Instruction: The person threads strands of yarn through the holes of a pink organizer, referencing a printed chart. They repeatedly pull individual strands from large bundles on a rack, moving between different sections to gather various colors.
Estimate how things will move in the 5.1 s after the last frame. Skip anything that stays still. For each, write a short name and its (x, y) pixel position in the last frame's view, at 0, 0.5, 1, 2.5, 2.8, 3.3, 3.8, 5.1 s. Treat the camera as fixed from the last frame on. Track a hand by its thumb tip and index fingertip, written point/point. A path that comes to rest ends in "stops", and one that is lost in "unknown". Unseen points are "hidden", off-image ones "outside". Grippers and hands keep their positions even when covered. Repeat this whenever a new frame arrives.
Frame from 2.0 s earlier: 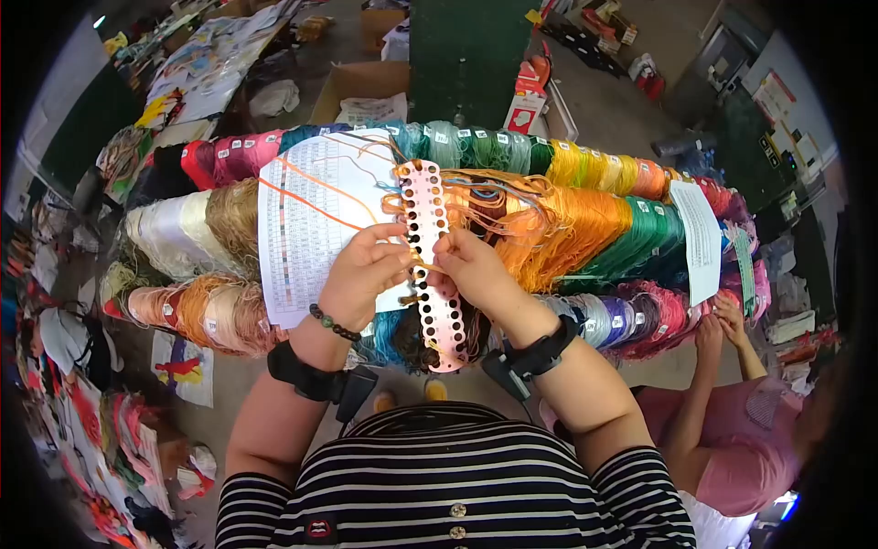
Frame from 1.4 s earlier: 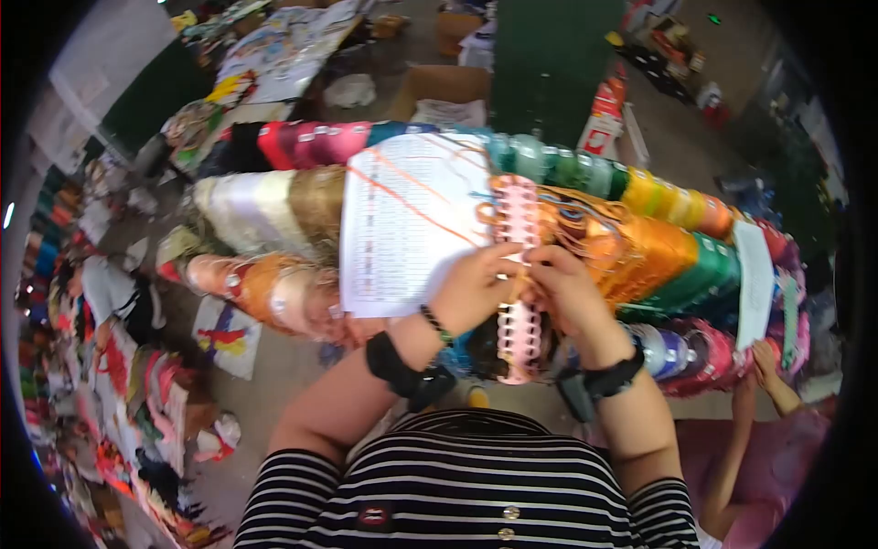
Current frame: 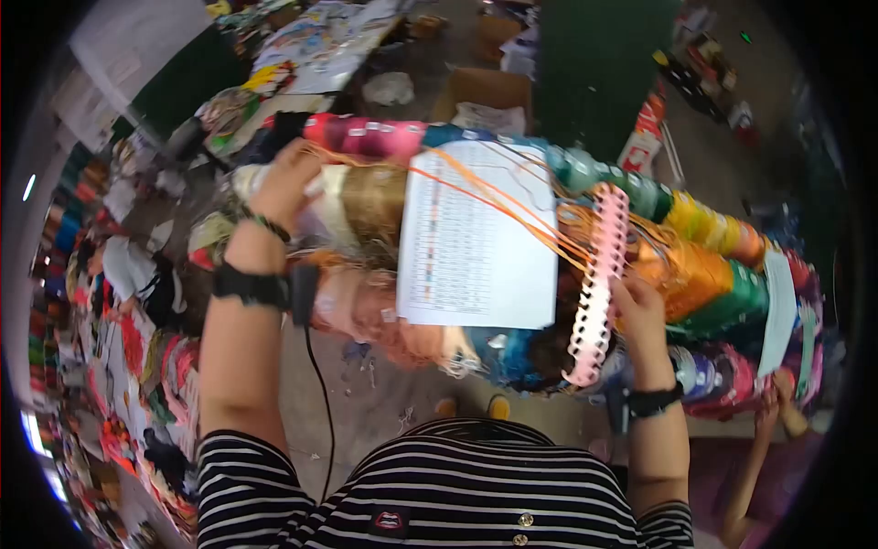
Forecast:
pink perforated thread organizer: (599, 284) hidden hidden hidden hidden hidden hidden (482, 378)
orange yarn strands: (501, 203) hidden hidden hidden hidden hidden hidden (382, 257)
golden yellow yarn strands: hidden hidden hidden outside outside outside outside (193, 405)
left hand: (318, 154)/(327, 151) (301, 495)/(298, 483) outside outside outside outside outside (179, 406)/(196, 409)
right hand: (621, 284)/(619, 292) (357, 472)/(336, 456) outside outside outside outside outside (188, 397)/(197, 391)

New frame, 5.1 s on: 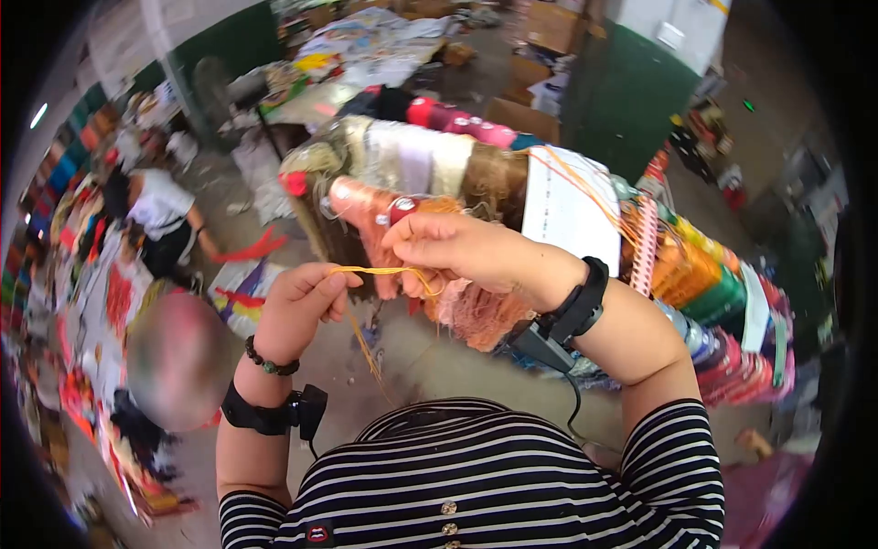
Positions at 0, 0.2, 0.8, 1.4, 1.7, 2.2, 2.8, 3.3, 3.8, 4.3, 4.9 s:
golden yellow yarn strands: (373, 272) (385, 249) (391, 229) (365, 239) (328, 281) (250, 414) hidden hidden outside (213, 347) (405, 237)
left hand: (340, 276)/(357, 287) (349, 241)/(365, 255) (350, 210)/(364, 224) (317, 229)/(331, 245) (311, 302)/(304, 274) (270, 444)/(283, 441) outside outside outside (292, 534)/(290, 527) (379, 304)/(392, 300)
right hand: (399, 249)/(391, 254) (417, 234)/(405, 245) (443, 241)/(438, 234) (416, 255)/(415, 245) (345, 258)/(341, 258) (222, 372)/(216, 366) (165, 420)/(168, 420) outside outside (238, 203)/(239, 209) (447, 177)/(443, 189)

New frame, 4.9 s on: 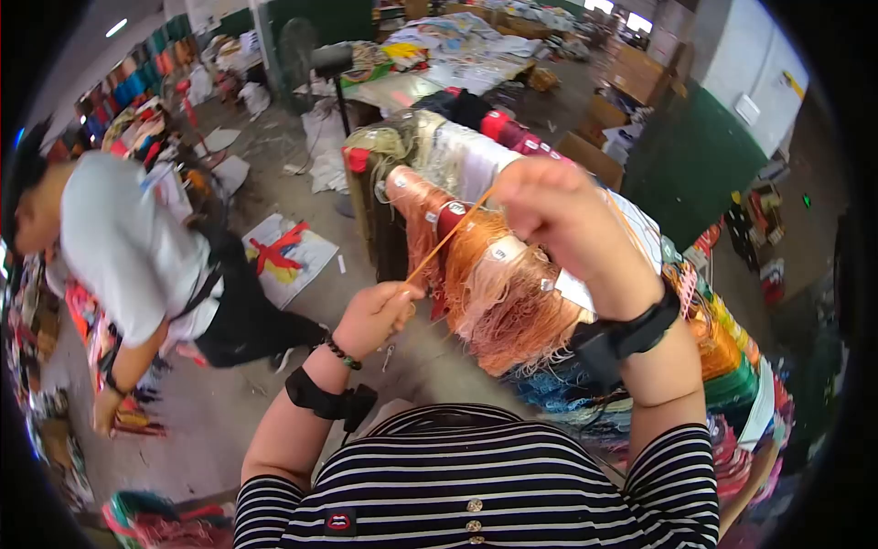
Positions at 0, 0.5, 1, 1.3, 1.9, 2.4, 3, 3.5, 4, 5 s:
golden yellow yarn strands: (450, 237) (577, 169) (510, 215) (523, 222) (543, 233) (584, 238) (643, 263) (629, 253) (603, 249) (738, 237)
left hand: (405, 296)/(420, 296) (416, 275)/(427, 279) (339, 199)/(342, 208) (354, 187)/(352, 199) (414, 170)/(417, 175) (478, 186)/(480, 178) (574, 252)/(576, 251) (540, 207)/(541, 211) (425, 190)/(421, 192) (761, 152)/(754, 179)
right hand: (507, 188)/(500, 199) (691, 95)/(679, 97) (682, 242)/(679, 249) (694, 268)/(690, 273) (709, 277)/(707, 284) (719, 265)/(713, 267) (722, 268)/(716, 269) (714, 277)/(711, 282) (724, 274)/(722, 283) (699, 335)/(686, 335)

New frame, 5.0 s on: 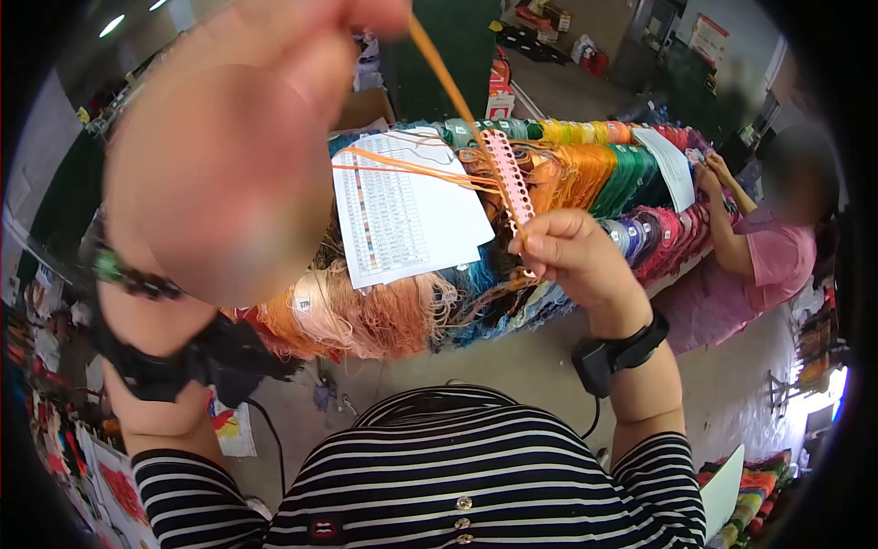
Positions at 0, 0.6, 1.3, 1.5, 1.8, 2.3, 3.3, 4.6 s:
golden yellow yarn strands: (460, 110) (515, 318) (544, 271) (619, 232) (642, 202) (543, 250) (484, 208) (500, 215)
left hand: outside/(372, 24) (531, 311)/(521, 330) (548, 282)/(544, 287) (557, 281)/(554, 291) (528, 237)/(533, 252) (498, 199)/(497, 200) (495, 196)/(481, 181) (525, 198)/(512, 175)
right hand: (528, 237)/(513, 247) (543, 313)/(549, 231) (597, 238)/(592, 229) (716, 150)/(711, 148) (764, 127)/(762, 126) (552, 173)/(544, 172) (514, 185)/(516, 194) (524, 183)/(522, 182)

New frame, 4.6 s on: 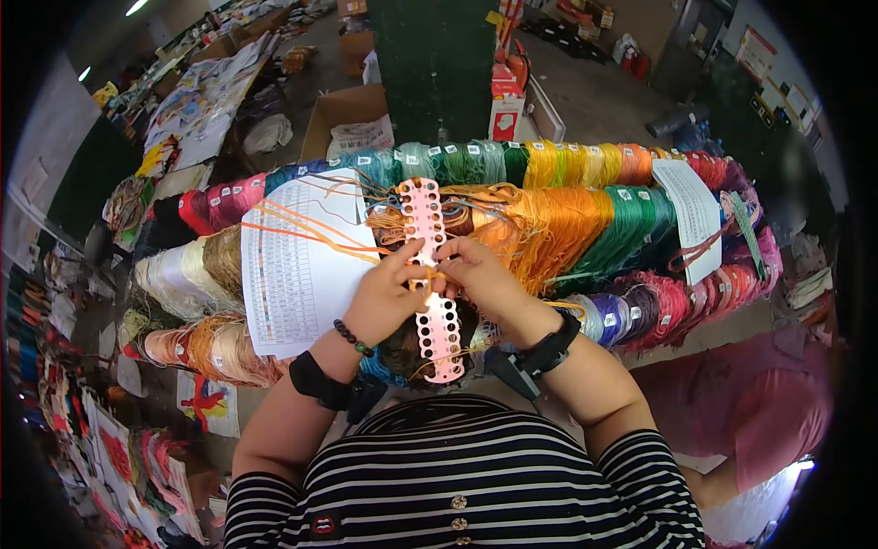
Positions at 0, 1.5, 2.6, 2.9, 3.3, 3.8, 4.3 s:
pink perforated thread organizer: (432, 280) (445, 281) (436, 279) (436, 280) (437, 281) (504, 210) hidden
golden yellow yarn strands: (429, 283) (342, 247) (342, 247) (342, 247) (342, 247) (346, 209) hidden
left hand: (428, 290)/(424, 250) (254, 298)/(253, 277) (259, 302)/(266, 287) (259, 303)/(266, 288) (262, 304)/(267, 289) (264, 307)/(268, 291) (261, 297)/(268, 285)
right hand: (438, 264)/(438, 260) (442, 298)/(448, 284) (434, 298)/(438, 282) (435, 299)/(439, 283) (435, 300)/(438, 283) (525, 247)/(524, 209) (831, 349)/(836, 260)

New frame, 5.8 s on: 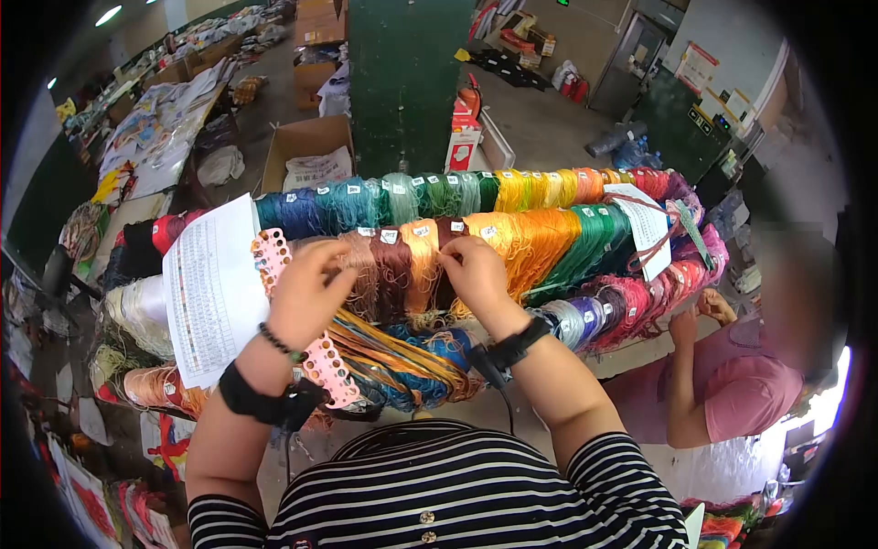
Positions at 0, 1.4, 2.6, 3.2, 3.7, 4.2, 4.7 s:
pale peach yarn strands: hidden (440, 254) (443, 245) (484, 246) (654, 408) (459, 316) (295, 336)
left hand: (352, 273)/(347, 250) (423, 251)/(413, 220) (421, 252)/(411, 218) (435, 254)/(434, 218) (437, 257)/(435, 218) (429, 386)/(445, 384) (269, 357)/(276, 347)
right hand: (444, 258)/(449, 254) (442, 258)/(440, 258) (444, 254)/(444, 256) (519, 257)/(517, 260) (749, 437)/(746, 438) (463, 287)/(454, 307) (317, 319)/(321, 319)

